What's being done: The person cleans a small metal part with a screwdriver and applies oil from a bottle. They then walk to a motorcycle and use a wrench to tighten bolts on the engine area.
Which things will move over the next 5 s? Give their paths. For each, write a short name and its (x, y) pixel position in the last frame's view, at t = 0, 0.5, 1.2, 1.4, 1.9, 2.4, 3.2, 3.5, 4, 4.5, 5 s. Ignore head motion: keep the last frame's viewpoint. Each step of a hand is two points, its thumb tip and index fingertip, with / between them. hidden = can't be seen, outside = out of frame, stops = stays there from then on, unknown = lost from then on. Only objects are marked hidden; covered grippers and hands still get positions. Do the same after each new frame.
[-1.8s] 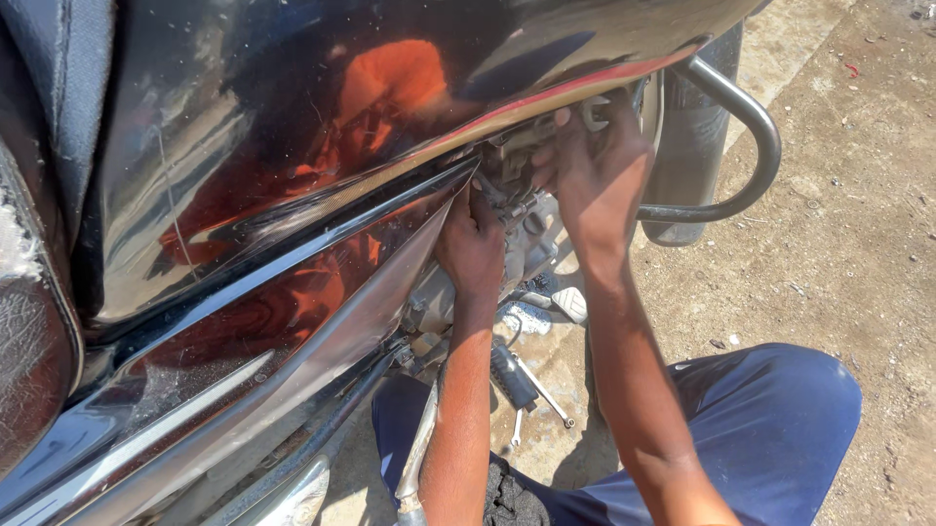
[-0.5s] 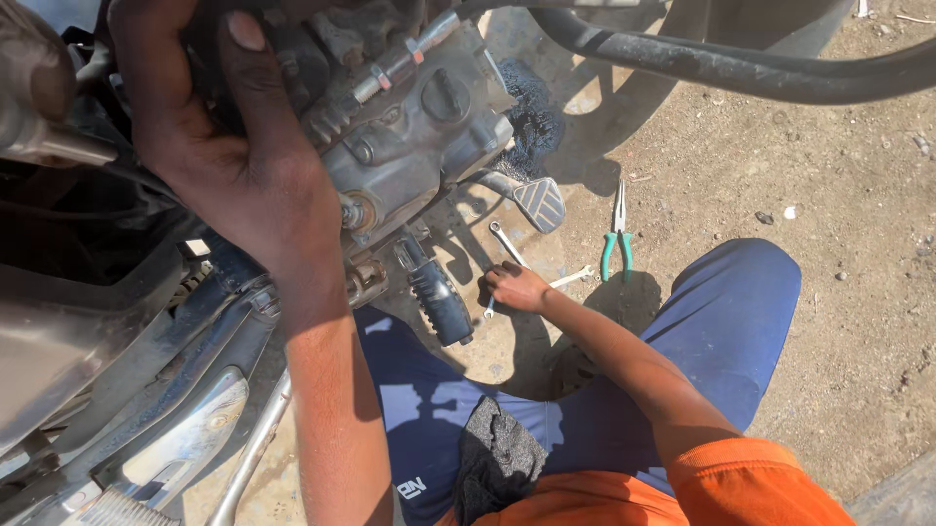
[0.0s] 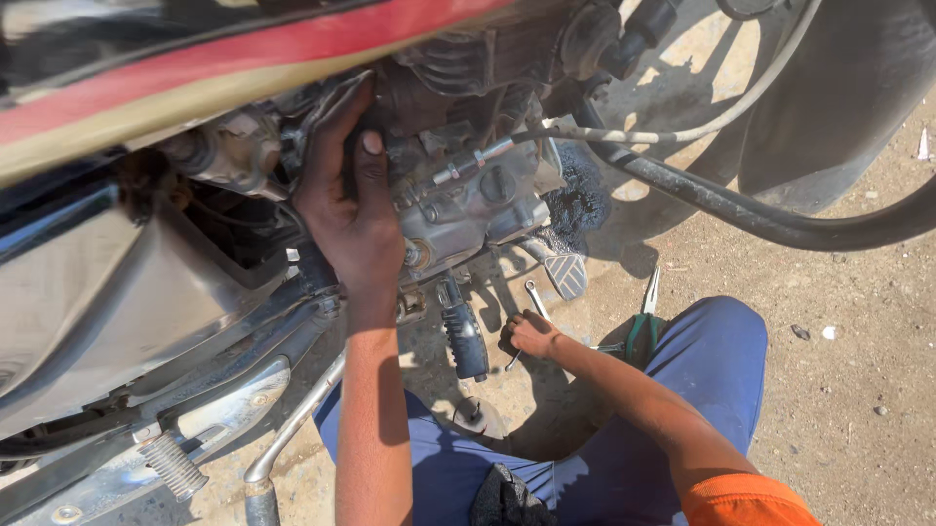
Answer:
small silver open-ended wrench: (515, 357) (570, 293) (463, 117) (459, 94) (446, 111) (433, 93) (447, 145) (450, 145) (453, 136) (427, 54) (483, 67)
left hand: (375, 134)/(365, 89) (393, 103)/(387, 51) (402, 86)/(392, 29) (399, 85)/(394, 31) (397, 87)/(394, 33) (423, 114)/(415, 58) (427, 107)/(402, 67) (425, 106)/(398, 69) (431, 102)/(401, 66) (434, 76)/(409, 56) (444, 83)/(417, 42)
right hand: (516, 341)/(512, 339) (560, 331)/(552, 325) (468, 143)/(480, 132) (482, 121)/(482, 114) (453, 135)/(454, 100) (442, 126)/(448, 100) (532, 284)/(557, 229) (548, 296)/(577, 246) (544, 223)/(572, 204) outside (515, 57)/(514, 19)

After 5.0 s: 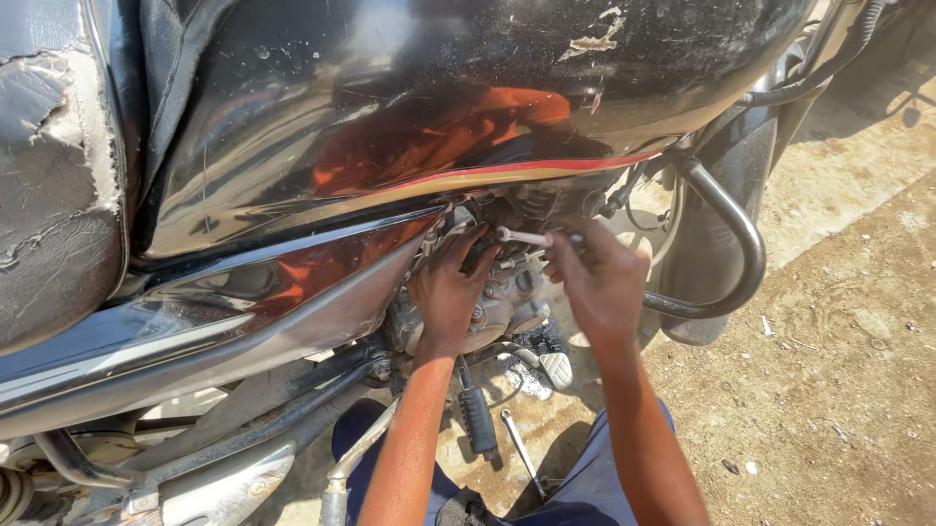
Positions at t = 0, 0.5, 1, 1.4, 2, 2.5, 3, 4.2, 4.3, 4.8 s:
small silver open-ended wrench: (532, 238) (506, 259) (547, 251) (532, 228) (505, 214) (505, 210) (515, 219) (518, 211) (527, 205) (506, 210)
left hand: (493, 247)/(482, 226) (484, 246)/(483, 223) (477, 235)/(476, 220) (484, 227)/(479, 216) (470, 221)/(473, 193) (492, 219)/(487, 206) (489, 225)/(480, 215) (480, 215)/(476, 197) stops
right hand: (547, 236)/(547, 221) (517, 281)/(517, 273) (563, 250)/(561, 238) (546, 231)/(549, 221) (513, 220)/(517, 209) (517, 213)/(542, 192) (573, 250)/(584, 241) (544, 226)/(543, 213) (547, 233)/(545, 217) (518, 250)/(510, 229)

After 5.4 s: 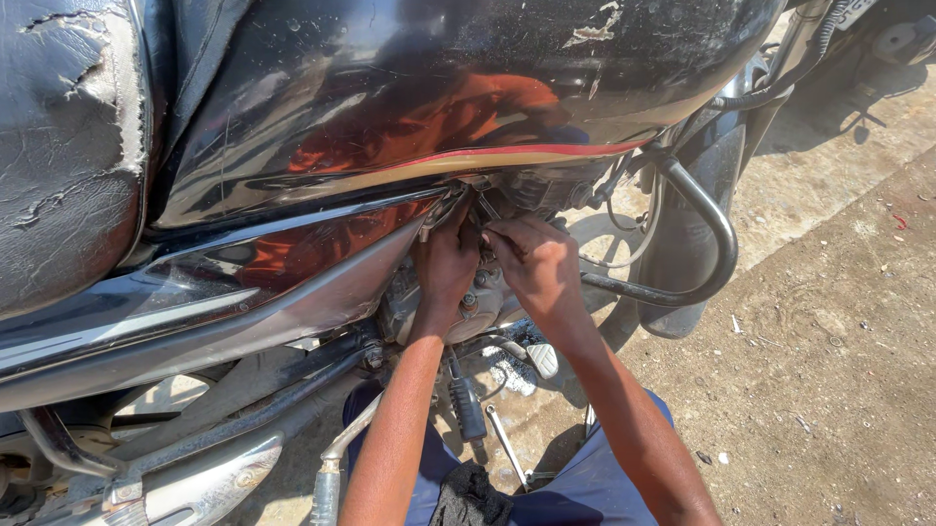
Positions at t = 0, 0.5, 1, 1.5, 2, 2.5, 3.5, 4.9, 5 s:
small silver open-ended wrench: (490, 210) (489, 218) (494, 224) (495, 196) (496, 189) (507, 207) (493, 193) (523, 388) (516, 392)
left hand: (467, 220)/(470, 187) (474, 229)/(471, 189) (467, 236)/(463, 197) (467, 233)/(462, 194) (470, 227)/(467, 190) (467, 228)/(463, 185) (460, 221)/(460, 185) (442, 184)/(435, 189) (440, 188)/(435, 188)
right hand: (486, 239)/(488, 229) (498, 249)/(513, 227) (536, 247)/(548, 249) (539, 207)/(549, 209) (504, 195)/(521, 178) (517, 225)/(530, 221) (505, 199)/(518, 195) (535, 376)/(540, 381) (532, 379)/(536, 384)

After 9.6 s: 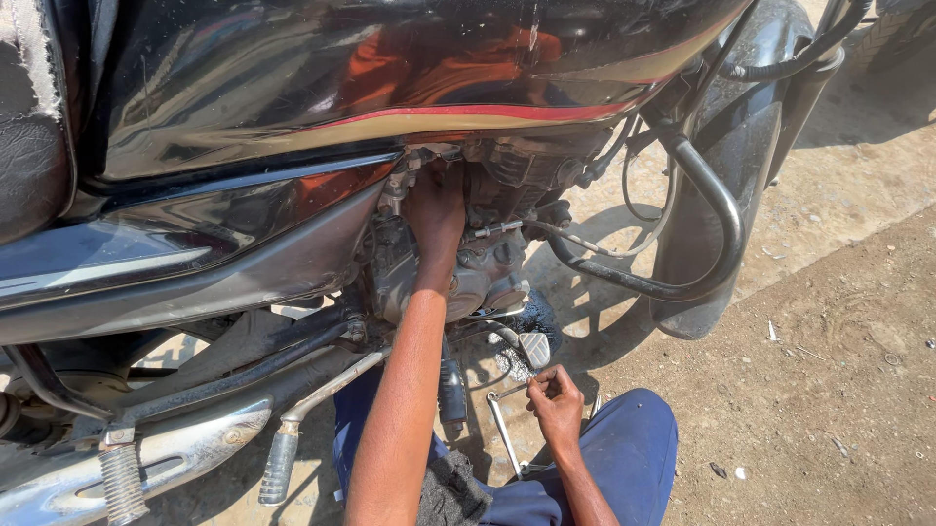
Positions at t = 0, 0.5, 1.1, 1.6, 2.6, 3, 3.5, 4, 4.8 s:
small silver open-ended wrench: (516, 389) (518, 390) (571, 381) (738, 279) hidden hidden hidden hidden hidden
left hand: (453, 165)/(447, 172) (453, 169)/(444, 168) (453, 164)/(447, 168) (451, 168)/(445, 165) (450, 165)/(444, 172) (446, 165)/(440, 167) (452, 164)/(438, 164) (453, 165)/(442, 161) (459, 199)/(449, 194)
right hand: (531, 381)/(535, 386) (532, 382)/(538, 387) (598, 367)/(616, 368) (716, 258)/(747, 245) (683, 203)/(732, 177) (697, 209)/(724, 184) (701, 208)/(721, 188) (695, 204)/(724, 185) (696, 205)/(732, 180)

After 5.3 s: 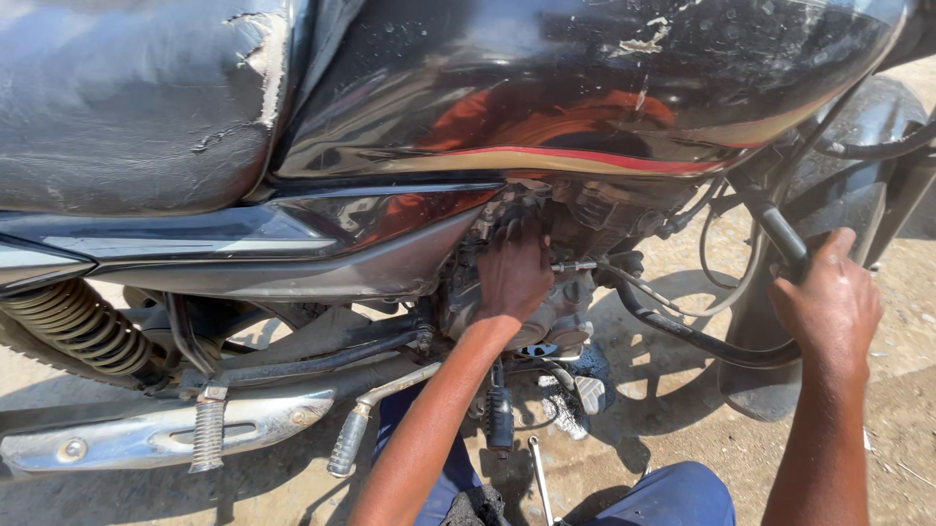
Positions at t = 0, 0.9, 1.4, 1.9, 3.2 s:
left hand: (547, 233)/(537, 226) (540, 242)/(533, 233) (537, 243)/(532, 235) (531, 249)/(536, 229) (539, 244)/(534, 234)
right hand: (776, 275)/(828, 259) (784, 278)/(828, 259) (794, 278)/(831, 256) (799, 282)/(830, 255) (786, 274)/(830, 260)

